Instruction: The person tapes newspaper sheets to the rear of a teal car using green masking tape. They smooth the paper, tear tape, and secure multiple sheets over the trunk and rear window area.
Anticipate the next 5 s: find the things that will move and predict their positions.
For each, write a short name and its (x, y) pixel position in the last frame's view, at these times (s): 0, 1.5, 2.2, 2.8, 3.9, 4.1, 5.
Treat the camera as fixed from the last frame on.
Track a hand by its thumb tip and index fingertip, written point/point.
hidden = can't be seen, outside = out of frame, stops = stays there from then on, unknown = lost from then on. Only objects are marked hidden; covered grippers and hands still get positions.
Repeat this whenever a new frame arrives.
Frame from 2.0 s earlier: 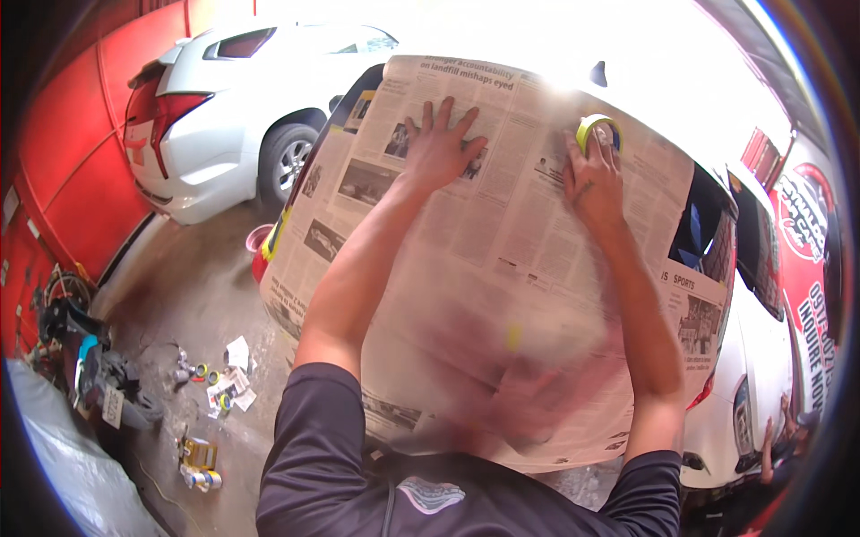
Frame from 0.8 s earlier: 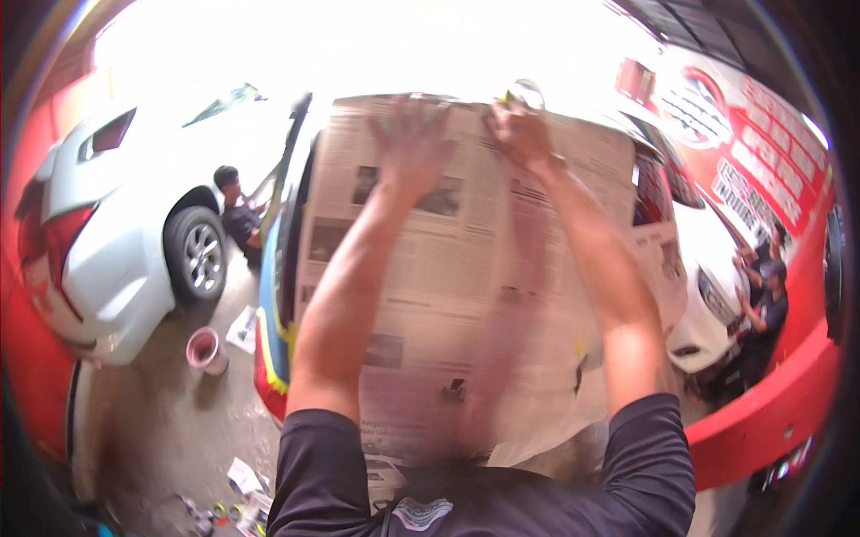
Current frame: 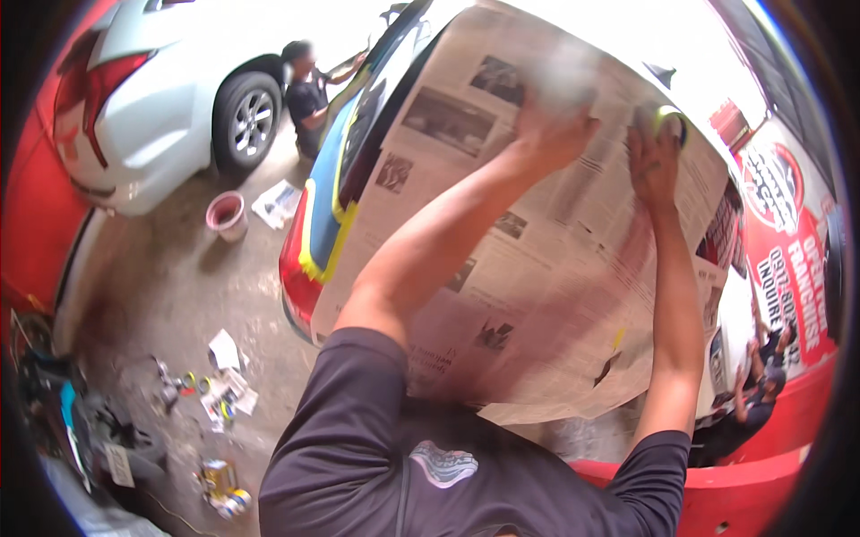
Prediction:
roll of green masking tape: (668, 126) (611, 142) (604, 134) (621, 126) (624, 141) (631, 137) (624, 108)
large newspaper sheet: (571, 185) (595, 181) (591, 184) (595, 177) (604, 192) (605, 191) (572, 173)
left hand: (597, 123)/(593, 90) (575, 103)/(575, 100) (573, 111)/(571, 99) (589, 118)/(587, 106) (597, 136)/(599, 127) (597, 138)/(597, 126) (589, 101)/(583, 75)
right hand: (635, 132)/(641, 109) (645, 178)/(640, 157) (627, 171)/(629, 150) (643, 162)/(648, 162) (651, 162)/(649, 171) (643, 168)/(645, 170) (638, 163)/(639, 141)

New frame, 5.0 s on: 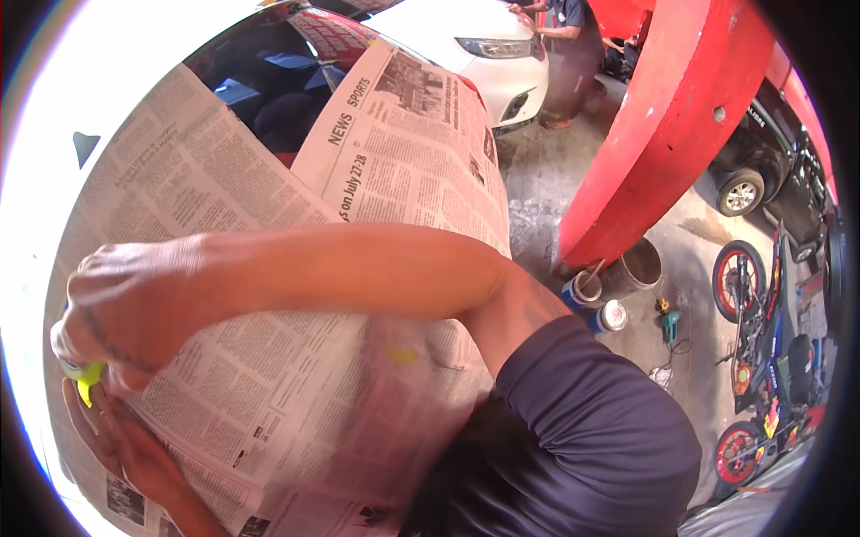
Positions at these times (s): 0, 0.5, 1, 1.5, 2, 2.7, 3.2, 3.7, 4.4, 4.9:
roll of green masking tape: (81, 362) (98, 317) (113, 163) (185, 175) (176, 156) (111, 186) (129, 184) (132, 173) (161, 163) (151, 194)
large newspaper sheet: (181, 389) (172, 389) (172, 365) (173, 358) (167, 346) (164, 365) (194, 325) (198, 312) (147, 344) (140, 337)
short strip of green masking tape: (86, 391) (98, 380) (108, 371) (109, 307) (66, 250) (54, 233) (45, 219) (31, 296) (60, 190) (81, 148)
left hand: (96, 412)/(73, 380) (109, 399)/(95, 383) (110, 391)/(108, 389) (147, 361)/(98, 333) (106, 296)/(63, 266) (89, 298)/(53, 272) (95, 260)/(53, 231) (75, 317)/(36, 308) unknown
right hand: (129, 380)/(104, 354) (129, 397)/(127, 380) (100, 248)/(102, 208) (205, 240)/(170, 228) (199, 229)/(165, 218) (137, 218)/(94, 225) (146, 206)/(114, 210) (156, 190)/(117, 201) (152, 223)/(135, 203) (158, 270)/(123, 232)

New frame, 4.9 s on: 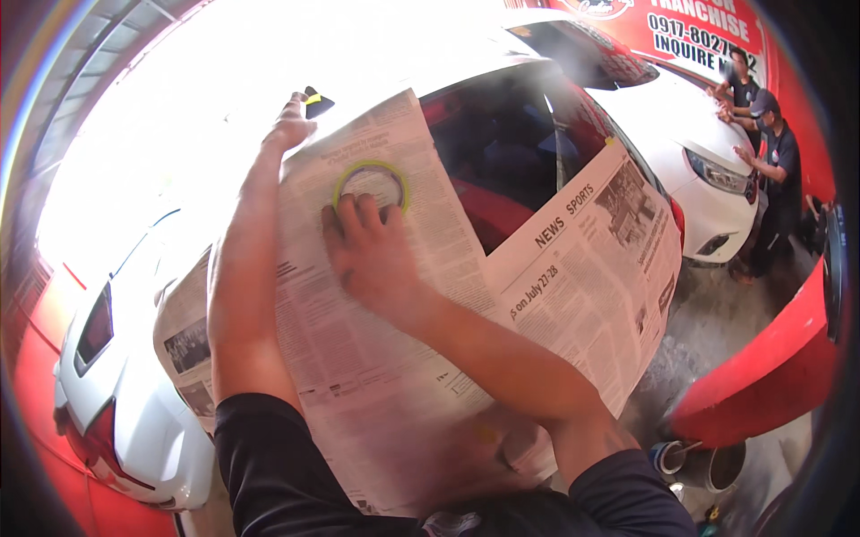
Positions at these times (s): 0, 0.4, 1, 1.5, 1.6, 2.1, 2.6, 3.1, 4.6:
short strip of green masking tape: (313, 98) hidden hidden hidden hidden (400, 80) (398, 86) stops
left hand: (327, 118)/(307, 94) (300, 96)/(291, 73) (384, 70)/(382, 73) (378, 64)/(372, 65) (384, 66)/(372, 70) (403, 70)/(395, 78) (403, 76)/(392, 83) (397, 73)/(390, 76) (396, 84)/(387, 84)
right hand: (349, 253)/(333, 209) (353, 245)/(341, 204) (343, 254)/(336, 221) (337, 258)/(333, 223) (337, 260)/(333, 225) (338, 262)/(334, 226) (336, 263)/(336, 221) (340, 264)/(340, 223) (335, 260)/(340, 234)

